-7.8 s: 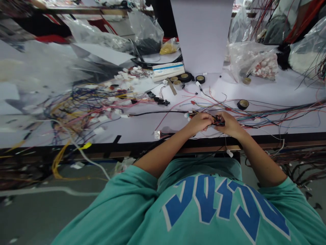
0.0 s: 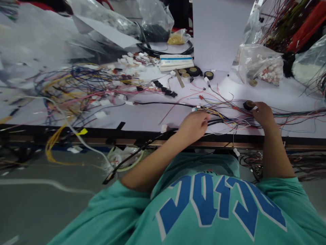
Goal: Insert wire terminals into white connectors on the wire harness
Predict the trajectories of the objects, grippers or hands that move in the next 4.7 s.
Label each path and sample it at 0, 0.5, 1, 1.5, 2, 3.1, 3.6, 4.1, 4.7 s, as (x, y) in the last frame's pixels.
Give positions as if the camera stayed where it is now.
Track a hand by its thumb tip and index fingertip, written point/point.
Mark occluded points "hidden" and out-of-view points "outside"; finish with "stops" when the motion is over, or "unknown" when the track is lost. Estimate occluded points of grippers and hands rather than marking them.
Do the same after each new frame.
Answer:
black tape roll: (249, 105) (247, 106) (254, 99) (226, 127) (227, 127) (234, 134) (230, 134) (227, 133) (221, 129)
left hand: (205, 122)/(209, 122) (218, 126)/(216, 128) (221, 124)/(220, 128) (218, 124)/(222, 124) (222, 123)/(222, 126) (222, 123)/(223, 128) (219, 126)/(222, 120) (217, 126)/(220, 125) (222, 121)/(220, 125)
right hand: (253, 111)/(250, 105) (246, 109)/(245, 107) (254, 101)/(252, 103) (230, 124)/(228, 133) (228, 128)/(229, 133) (233, 126)/(232, 131) (228, 124)/(228, 129) (226, 124)/(230, 131) (223, 125)/(223, 129)

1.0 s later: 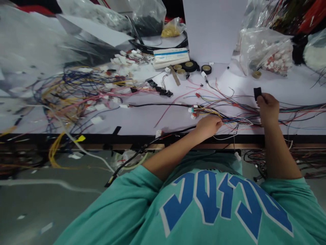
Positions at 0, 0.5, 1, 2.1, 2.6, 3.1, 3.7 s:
black tape roll: (258, 94) (225, 128) (227, 127) (234, 134) (230, 135) (227, 133) (220, 129)
left hand: (221, 123)/(220, 127) (217, 124)/(221, 124) (222, 123)/(222, 125) (221, 122)/(222, 128) (219, 125)/(222, 119) (216, 126)/(220, 124) (222, 120)/(219, 125)
right hand: (258, 96)/(255, 98) (229, 125)/(228, 133) (228, 128)/(229, 134) (233, 125)/(233, 131) (228, 124)/(228, 129) (226, 123)/(230, 131) (222, 125)/(223, 129)

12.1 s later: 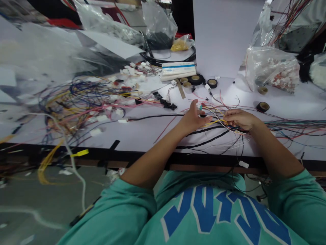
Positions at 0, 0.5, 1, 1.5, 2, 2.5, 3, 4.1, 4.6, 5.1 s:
left hand: (212, 119)/(198, 102) (209, 128)/(209, 111) (207, 120)/(209, 123) (206, 124)/(209, 125) (207, 122)/(209, 121) (204, 129)/(203, 127) (205, 127)/(203, 127) (195, 118)/(196, 115) (197, 108)/(199, 107) (195, 110)/(197, 106)
right hand: (222, 121)/(225, 121) (226, 121)/(226, 121) (222, 122)/(221, 120) (223, 119)/(220, 119) (219, 125)/(217, 127) (220, 123)/(222, 123) (219, 123)/(221, 124) (222, 118)/(228, 118) (219, 137)/(217, 140) (216, 126)/(221, 129)

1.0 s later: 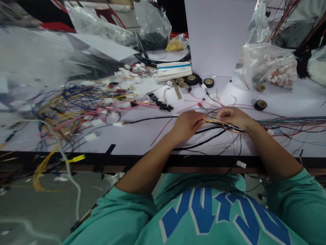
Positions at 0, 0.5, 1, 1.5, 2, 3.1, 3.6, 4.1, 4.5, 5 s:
left hand: (204, 121)/(206, 123) (203, 124)/(206, 125) (204, 122)/(206, 121) (201, 130)/(201, 128) (202, 127)/(200, 127) (192, 118)/(193, 115) (194, 108)/(195, 107) (191, 111)/(194, 107) (191, 134)/(188, 134) (194, 131)/(199, 135)
right hand: (219, 122)/(219, 119) (220, 118)/(218, 119) (216, 125)/(215, 127) (217, 122)/(219, 122) (216, 123)/(218, 124) (219, 118)/(225, 118) (216, 138)/(214, 140) (213, 127)/(218, 129) (216, 122)/(221, 124) (222, 126)/(223, 125)

